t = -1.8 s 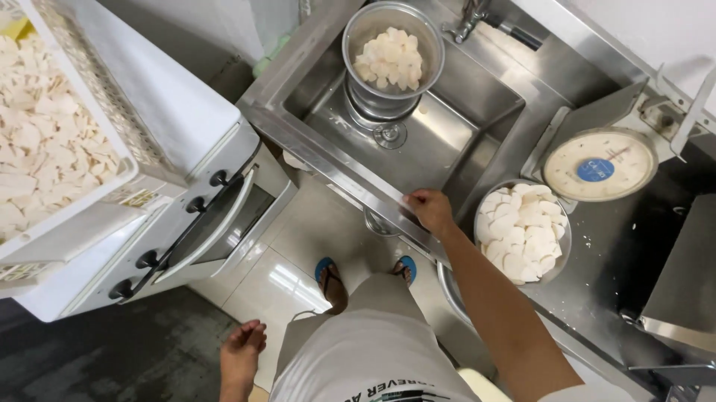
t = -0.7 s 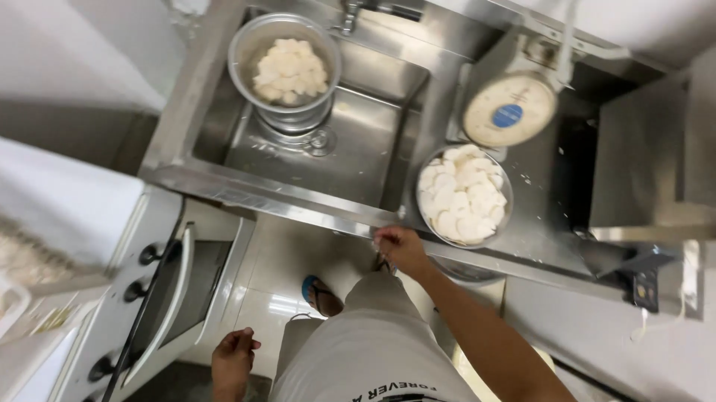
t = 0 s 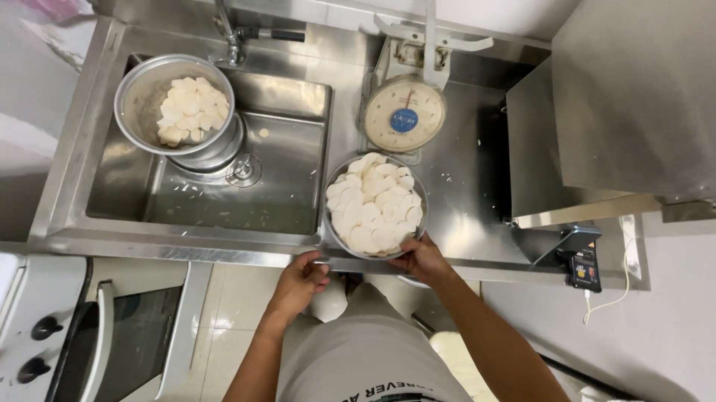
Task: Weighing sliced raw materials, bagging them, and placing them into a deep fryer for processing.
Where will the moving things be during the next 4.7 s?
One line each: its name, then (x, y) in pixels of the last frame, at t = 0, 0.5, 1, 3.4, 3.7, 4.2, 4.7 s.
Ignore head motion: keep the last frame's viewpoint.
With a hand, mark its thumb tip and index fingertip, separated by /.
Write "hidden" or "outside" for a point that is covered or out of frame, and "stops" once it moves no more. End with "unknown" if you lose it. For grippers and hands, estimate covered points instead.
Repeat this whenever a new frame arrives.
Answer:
round metal pan of raw white slices: (375, 205) (399, 197) (442, 19) hidden hidden hidden hidden
left hand: (324, 269)/(318, 256) (333, 280)/(328, 267) (320, 289)/(314, 278) unknown
right hand: (402, 246)/(405, 228) (440, 237)/(432, 210) (463, 76)/(466, 55) unknown

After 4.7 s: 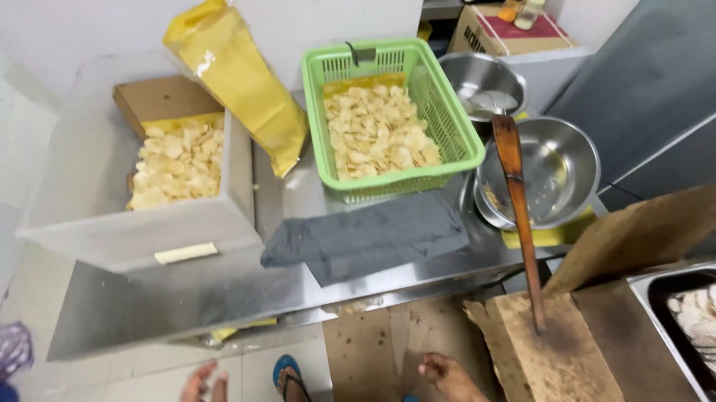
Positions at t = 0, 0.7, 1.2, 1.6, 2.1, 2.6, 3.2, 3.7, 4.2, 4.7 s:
left hand: (222, 375)/(212, 364) (124, 241)/(101, 209) (41, 351)/(61, 339) outside (3, 275)/(13, 290) outside/(11, 113) (185, 109)/(210, 104) (205, 127)/(223, 125) (192, 137)/(226, 130) (177, 136)/(222, 130)
right hand: (420, 365)/(421, 366) (244, 282)/(243, 276) (123, 185)/(141, 173) (150, 181)/(177, 181) (137, 179)/(161, 181) (19, 181)/(39, 197) (203, 184)/(233, 195) (182, 159)/(216, 166) (195, 141)/(234, 163) (183, 144)/(233, 160)

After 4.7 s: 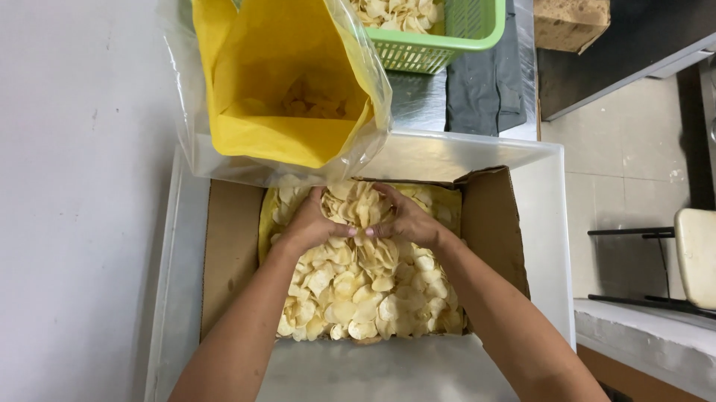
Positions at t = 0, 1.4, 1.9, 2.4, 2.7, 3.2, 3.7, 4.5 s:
clear plastic bag lined with yellow paper: (285, 89) (285, 89) (285, 89) (285, 89) (293, 62) (374, 40) (430, 71) (463, 107)
handful of fried chips: (356, 207) (359, 249) (263, 35) (311, 42) hidden hidden hidden hidden
left hand: (357, 240)/(328, 190) (355, 302)/(335, 195) (300, 127)/outside (261, 107)/(274, 34) (218, 64)/(220, 41) (253, 44)/outside (383, 53)/outside (333, 318)/(333, 238)
right hand: (368, 235)/(378, 182) (342, 333)/(359, 204) (277, 128)/outside (313, 75)/outside (268, 68)/outside (501, 9)/outside (513, 41)/(529, 5) (379, 268)/(387, 225)

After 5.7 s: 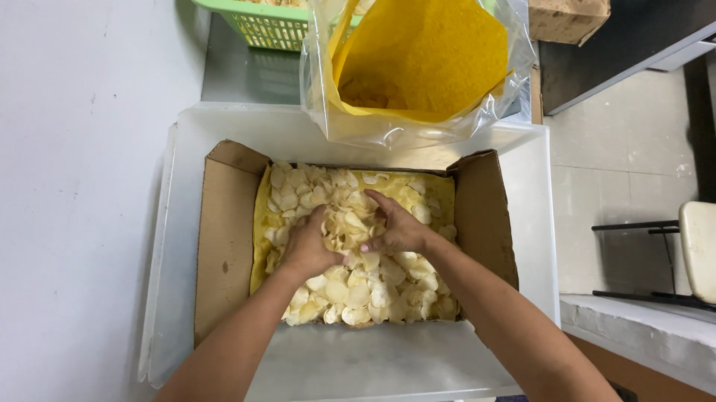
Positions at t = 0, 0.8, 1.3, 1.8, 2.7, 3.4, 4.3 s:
handful of fried chips: (348, 226) (350, 223) (426, 181) outside hidden hidden hidden
left hand: (346, 261)/(323, 205) (352, 258)/(333, 197) (403, 255)/(394, 129) (428, 69)/outside (340, 194)/(364, 189) (317, 169)/(301, 169) (342, 285)/(322, 230)
right hand: (361, 256)/(367, 191) (362, 260)/(359, 191) (449, 267)/(477, 124) (462, 73)/outside (413, 253)/(392, 235) (350, 189)/(360, 180) (366, 251)/(375, 224)

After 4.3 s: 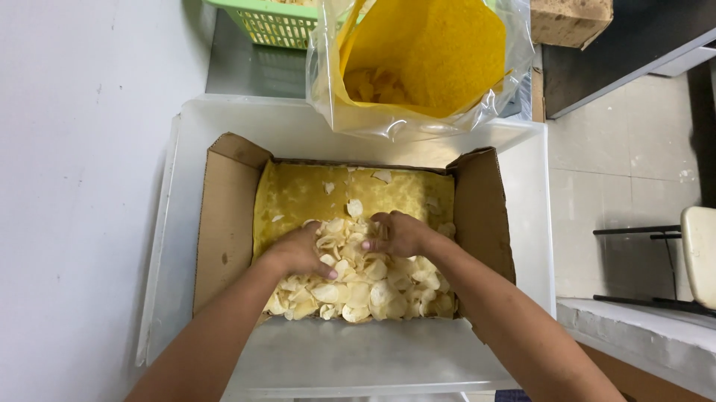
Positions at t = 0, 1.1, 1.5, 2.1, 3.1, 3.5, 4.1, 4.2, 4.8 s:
handful of fried chips: (347, 246) (343, 235) (349, 224) (442, 41) hidden hidden hidden hidden hidden
handful of fried chips: hidden hidden hidden hidden hidden hidden (355, 284) (354, 280) (353, 250)
left hand: (336, 282)/(318, 226) (340, 265)/(321, 215) (348, 263)/(328, 196) (417, 129)/outside (332, 221)/(337, 197) (319, 249)/(290, 241) (330, 251)/(315, 264) (331, 249)/(318, 261) (343, 218)/(325, 225)
right hand: (361, 248)/(371, 222) (351, 270)/(353, 219) (351, 264)/(362, 191) (435, 144)/outside (398, 222)/(388, 209) (416, 248)/(424, 243) (380, 240)/(390, 257) (377, 240)/(391, 252) (351, 252)/(369, 221)

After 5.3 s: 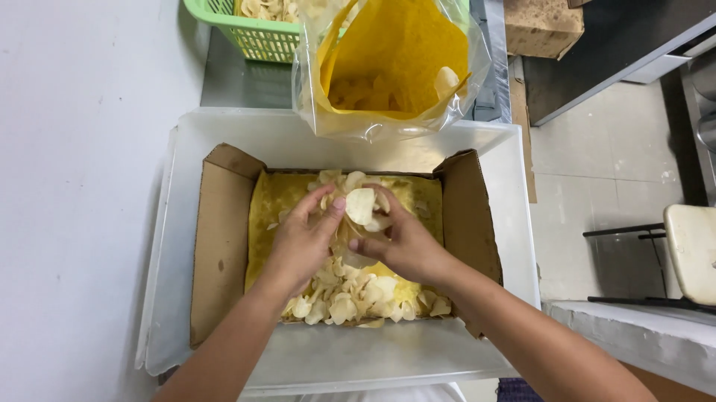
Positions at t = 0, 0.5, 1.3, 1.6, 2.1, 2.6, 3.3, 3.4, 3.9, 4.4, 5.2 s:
handful of fried chips: (358, 218) (441, 36) hidden hidden hidden hidden hidden hidden hidden hidden hidden
handful of fried chips: hidden hidden hidden hidden hidden (342, 243) (339, 253) (342, 253) (346, 226) (421, 29) hidden
left hand: (340, 197)/(330, 187) outside (383, 56)/(376, 9) (346, 31)/(335, 11) (302, 188)/(288, 186) (341, 234)/(339, 239) (347, 284)/(323, 236) (344, 288)/(322, 238) (345, 256)/(332, 202) (393, 94)/outside (308, 221)/(294, 200)
right hand: (349, 244)/(363, 183) (409, 101)/outside (471, 33)/(457, 22) (439, 62)/(430, 56) (390, 192)/(402, 187) (356, 250)/(347, 235) (340, 263)/(348, 245) (339, 270)/(345, 242) (349, 255)/(348, 196) (408, 100)/outside (409, 210)/(410, 188)

